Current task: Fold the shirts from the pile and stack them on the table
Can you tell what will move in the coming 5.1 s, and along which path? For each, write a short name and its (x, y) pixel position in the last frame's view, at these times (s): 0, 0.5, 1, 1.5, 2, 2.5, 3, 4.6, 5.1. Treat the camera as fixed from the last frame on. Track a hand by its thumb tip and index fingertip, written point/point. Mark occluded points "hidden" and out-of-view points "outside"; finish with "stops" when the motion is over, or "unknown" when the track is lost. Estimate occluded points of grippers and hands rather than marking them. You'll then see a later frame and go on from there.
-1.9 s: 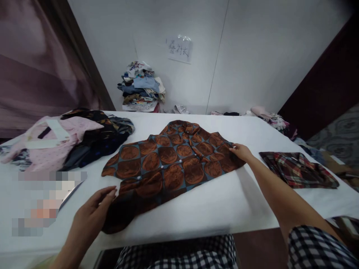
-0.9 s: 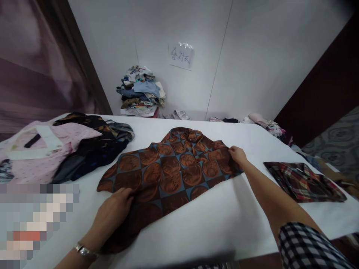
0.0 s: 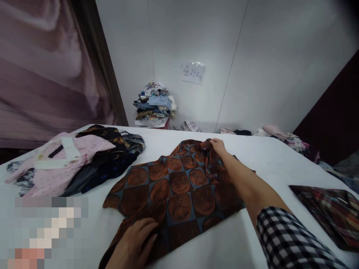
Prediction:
brown and blue circle-patterned shirt: (177, 191) (182, 188) (182, 193) (184, 190) (183, 190) (184, 187) (191, 207) (197, 211) (196, 221)
left hand: (154, 235)/(160, 225) (167, 192)/(171, 191) (171, 238)/(170, 216) (145, 220)/(148, 205) (146, 241)/(150, 222) (150, 237)/(156, 233) (144, 264)/(154, 268) (162, 221)/(164, 207) (155, 171)/(158, 163)
right hand: (210, 140)/(208, 143) (231, 177)/(225, 175) (251, 189)/(243, 182) (255, 190)/(250, 184) (263, 189)/(258, 183) (257, 186)/(259, 186) (295, 222)/(296, 227) (205, 122)/(204, 123) (225, 120)/(225, 123)

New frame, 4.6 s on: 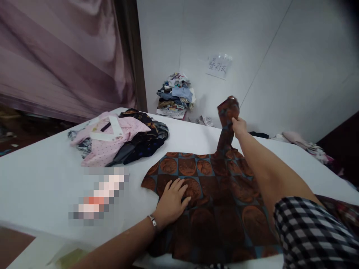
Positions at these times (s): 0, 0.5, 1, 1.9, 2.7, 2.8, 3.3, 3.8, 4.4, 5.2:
brown and blue circle-patterned shirt: (213, 198) (216, 204) (224, 211) (217, 212) (213, 211) (214, 209) (228, 210) (228, 211) (226, 207) (216, 209)
left hand: (188, 198)/(189, 187) (180, 156)/(181, 150) (180, 178)/(178, 179) (178, 211)/(186, 206) (177, 191)/(176, 192) (172, 177)/(170, 176) (157, 172)/(157, 174) (165, 172)/(169, 171) (172, 180)/(181, 174) (183, 197)/(184, 190)
right hand: (232, 118)/(230, 120) (257, 119)/(256, 121) (314, 142)/(314, 141) (331, 234)/(329, 233) (275, 173)/(272, 176) (274, 174)/(275, 175) (274, 178)/(274, 180) unknown

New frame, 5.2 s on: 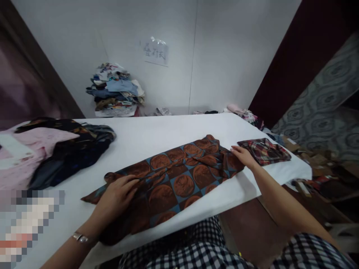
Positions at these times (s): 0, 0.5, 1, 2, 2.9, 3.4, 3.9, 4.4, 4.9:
left hand: (135, 187)/(138, 182) (138, 181)/(140, 182) (136, 191)/(138, 191) (123, 180)/(124, 181) (150, 212)/(151, 205) (156, 179)/(162, 177) (143, 167)/(153, 167) (156, 172)/(157, 167) (144, 178)/(145, 174)
right hand: (230, 150)/(229, 147) (228, 162)/(224, 161) (236, 169)/(231, 164) (217, 145)/(216, 145) (235, 174)/(237, 167) (220, 146)/(216, 143) (206, 151)/(202, 149) (196, 144)/(191, 137) (215, 145)/(210, 146)

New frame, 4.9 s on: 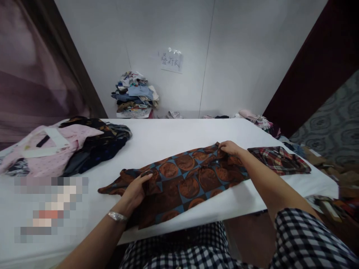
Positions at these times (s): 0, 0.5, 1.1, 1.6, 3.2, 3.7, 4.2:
left hand: (153, 175)/(154, 171) (147, 172)/(145, 168) (140, 172)/(131, 159) (150, 174)/(151, 169) (147, 174)/(147, 171) (153, 166)/(151, 168) unknown
right hand: (223, 150)/(218, 150) (213, 142)/(212, 140) (220, 147)/(216, 146) (213, 149)/(210, 147) (215, 150)/(211, 145) unknown

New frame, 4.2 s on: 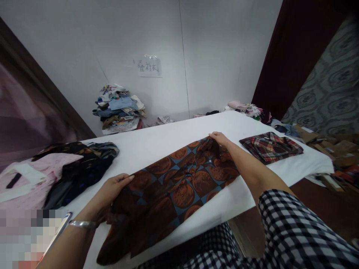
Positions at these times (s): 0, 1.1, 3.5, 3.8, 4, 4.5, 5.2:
brown and blue circle-patterned shirt: (174, 191) (176, 192) (172, 192) (168, 196) (169, 190) (170, 191) (181, 192)
right hand: (208, 135)/(213, 139) (210, 147)/(208, 143) (195, 166)/(193, 158) (225, 167)/(220, 164) (241, 169)/(236, 166) (230, 161)/(227, 162) (194, 192)/(188, 181)

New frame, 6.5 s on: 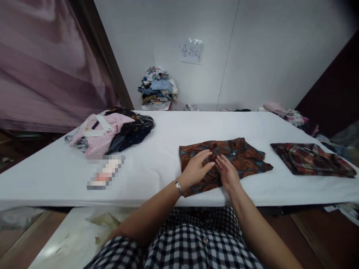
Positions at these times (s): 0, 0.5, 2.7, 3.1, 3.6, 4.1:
brown and blue circle-patterned shirt: (222, 163) (222, 163) (193, 157) (201, 155) (203, 155) (216, 153)
left hand: (210, 163)/(210, 153) (182, 163)/(179, 158) (164, 146)/(162, 147) (173, 146)/(171, 147) (173, 147)/(171, 148) (206, 133)/(203, 134)
right hand: (222, 159)/(221, 154) (192, 183)/(186, 170) (228, 150)/(232, 140) (246, 143)/(250, 134) (186, 152)/(188, 145) (219, 137)/(212, 136)

